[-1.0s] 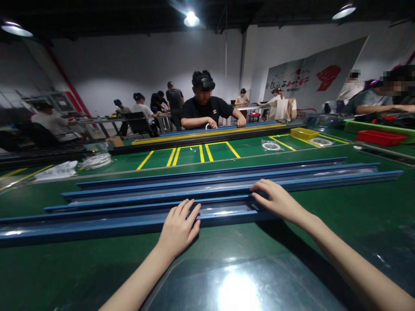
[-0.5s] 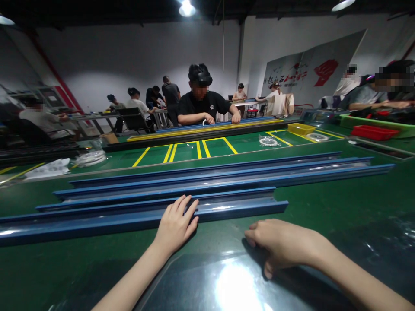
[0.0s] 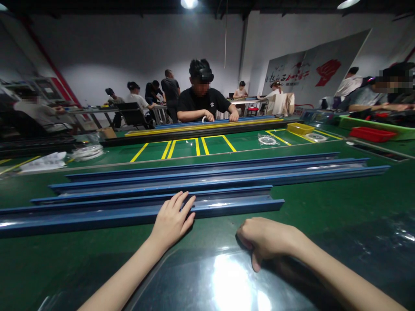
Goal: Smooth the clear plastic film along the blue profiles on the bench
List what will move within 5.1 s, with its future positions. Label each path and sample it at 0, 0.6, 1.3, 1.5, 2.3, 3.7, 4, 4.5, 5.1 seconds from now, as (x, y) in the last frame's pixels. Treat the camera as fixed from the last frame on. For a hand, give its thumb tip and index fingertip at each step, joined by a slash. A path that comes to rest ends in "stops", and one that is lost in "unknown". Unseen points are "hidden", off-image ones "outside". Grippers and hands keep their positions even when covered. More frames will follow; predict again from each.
clear plastic film sheet: (217, 276) (209, 264) (199, 233) (202, 231) (198, 219) (185, 212) (180, 210) (172, 210) (172, 210)
left hand: (192, 212)/(195, 198) (191, 211)/(196, 198) (214, 244)/(214, 219) (209, 234)/(207, 221) (216, 207)/(206, 216) (234, 206)/(232, 192) (214, 197)/(207, 199) (205, 195)/(191, 198) (232, 204)/(225, 188)
right hand: (256, 262)/(252, 252) (257, 238)/(248, 244) (276, 193)/(256, 194) (285, 189)/(264, 189) (281, 178)/(267, 180) (250, 184)/(248, 185) (259, 181)/(260, 184) (271, 214)/(255, 187) (243, 213)/(234, 187)

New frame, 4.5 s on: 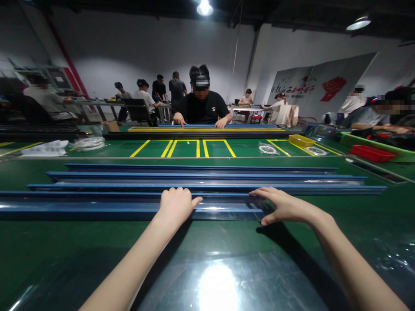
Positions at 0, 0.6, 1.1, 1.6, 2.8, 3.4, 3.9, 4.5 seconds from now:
left hand: (200, 197)/(185, 199) (225, 209)/(221, 193) (197, 212)/(198, 196) (221, 212)/(219, 194) (213, 215)/(216, 196) (176, 213)/(188, 195) (219, 214)/(220, 196) (201, 209)/(203, 194)
right hand: (264, 224)/(250, 194) (236, 220)/(230, 193) (261, 216)/(251, 192) (239, 216)/(232, 194) (242, 215)/(235, 193) (258, 214)/(249, 195) (238, 213)/(231, 194) (253, 217)/(243, 195)

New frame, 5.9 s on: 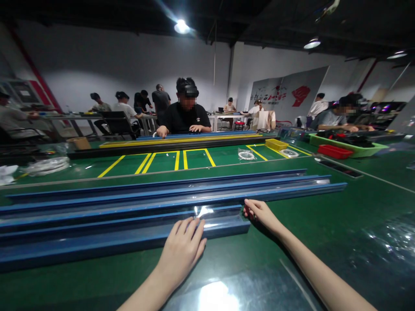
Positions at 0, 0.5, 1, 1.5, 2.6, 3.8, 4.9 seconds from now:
left hand: (204, 239)/(206, 223) (200, 237)/(207, 224) (200, 237)/(205, 225) (199, 234)/(202, 225) (199, 234)/(203, 223) (200, 233)/(202, 224) (203, 231)/(195, 234)
right hand: (244, 199)/(246, 212) (240, 208)/(244, 213) (240, 211)/(244, 215) (240, 212)/(244, 216) stops

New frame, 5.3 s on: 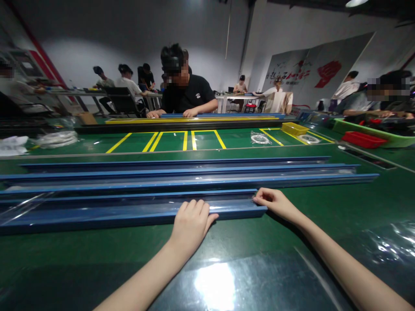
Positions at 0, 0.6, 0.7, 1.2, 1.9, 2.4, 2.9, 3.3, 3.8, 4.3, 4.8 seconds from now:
long blue channel profile: (121, 211) (121, 211) (121, 211) (121, 211) (121, 211) (115, 208) (120, 210) (135, 211) stops
clear plastic film sheet: (154, 206) (154, 207) (153, 207) (153, 208) (139, 208) (143, 207) (159, 206) (177, 206) (173, 206) stops
left hand: (215, 213)/(205, 216) (214, 214)/(209, 212) (214, 214)/(209, 213) (214, 215)/(209, 213) (214, 215)/(209, 214) (214, 216)/(212, 209) (216, 218)/(216, 204) (217, 218)/(213, 205) (216, 218)/(209, 214) stops
right hand: (254, 199)/(258, 203) (257, 196)/(258, 200) (256, 198)/(258, 202) (258, 194)/(258, 201) (258, 190)/(260, 203) (223, 197)/(228, 209) (244, 197)/(249, 209) (269, 194)/(273, 206) stops

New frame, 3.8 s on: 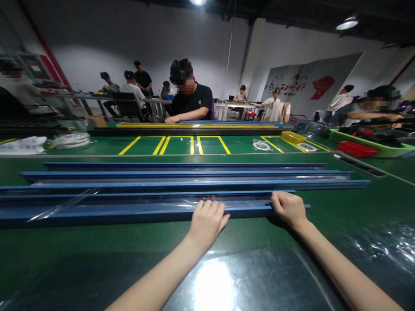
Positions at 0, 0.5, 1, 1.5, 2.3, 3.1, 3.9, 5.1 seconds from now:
long blue channel profile: (154, 208) (154, 208) (154, 208) (154, 208) (154, 208) (154, 208) (149, 209) (177, 209)
clear plastic film sheet: (187, 205) (188, 204) (187, 204) (187, 205) (187, 205) (184, 205) (182, 206) (210, 206)
right hand: (273, 194)/(276, 205) (272, 194)/(276, 206) (271, 194)/(275, 206) (272, 194)/(276, 207) (271, 195)/(276, 206) (267, 196)/(272, 208) (234, 193)/(241, 202) (248, 191)/(256, 203)

